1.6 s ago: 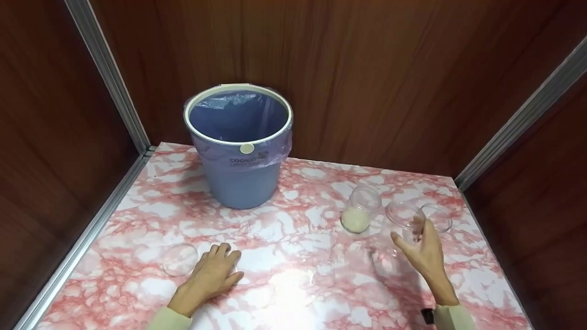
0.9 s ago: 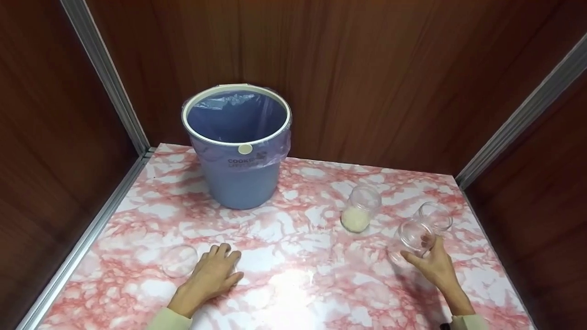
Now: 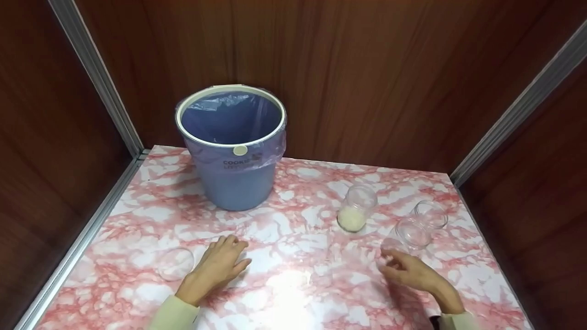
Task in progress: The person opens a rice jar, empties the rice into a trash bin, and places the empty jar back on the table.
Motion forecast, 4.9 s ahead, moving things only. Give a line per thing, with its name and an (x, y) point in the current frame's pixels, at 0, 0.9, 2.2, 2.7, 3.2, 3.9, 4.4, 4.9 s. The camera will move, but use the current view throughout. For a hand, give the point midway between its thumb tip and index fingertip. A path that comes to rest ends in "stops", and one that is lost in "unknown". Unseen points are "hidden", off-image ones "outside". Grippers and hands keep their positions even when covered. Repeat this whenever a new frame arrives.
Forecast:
clear plastic rice jar: (356, 209) (357, 209) (344, 218) (345, 254) (341, 259) (328, 216) (331, 239) (334, 267)
clear round rice jar lid: (361, 195) (362, 195) (348, 199) (347, 229) (341, 242) (324, 197) (345, 273) (329, 254)
left hand: (253, 250) (303, 219) (347, 210) (366, 237) (366, 250) (347, 197) (370, 286) (358, 257)
right hand: (385, 259) (366, 211) (347, 212) (350, 249) (347, 255) (327, 213) unknown

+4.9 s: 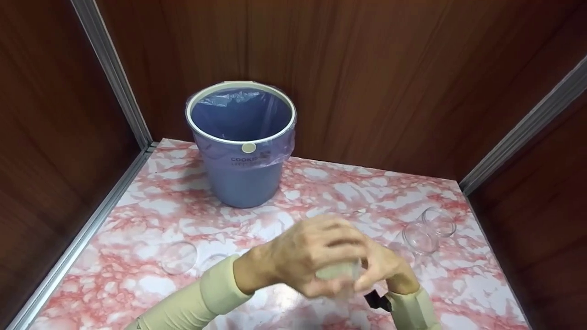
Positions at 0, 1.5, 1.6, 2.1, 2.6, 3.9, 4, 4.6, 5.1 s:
clear plastic rice jar: (339, 271) (327, 151) (326, 144) (320, 121) (310, 113) (287, 110) (286, 109) (282, 107) (278, 107)
clear round rice jar lid: (336, 258) (192, 229) (178, 234) (136, 241) (130, 251) (134, 257) stops
left hand: (365, 263) (219, 218) (206, 220) (158, 229) (149, 241) (160, 248) stops
right hand: (341, 263) (332, 148) (331, 141) (323, 121) (313, 112) (293, 107) (293, 107) (289, 104) (286, 100)

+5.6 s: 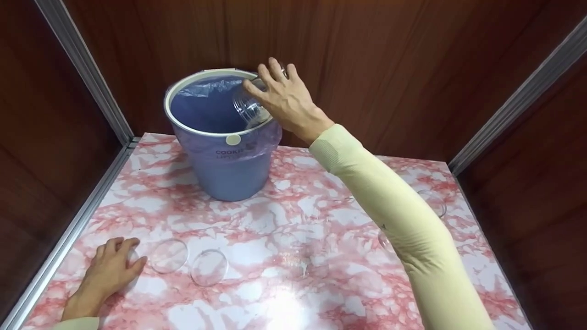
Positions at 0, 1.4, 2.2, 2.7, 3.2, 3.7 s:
clear plastic rice jar: (257, 99) (247, 97) (245, 98) (272, 101) (323, 136) hidden
left hand: (148, 247) (147, 246) (148, 246) (161, 230) (182, 220) unknown
right hand: (264, 91) (242, 103) (253, 89) (281, 103) (328, 134) unknown

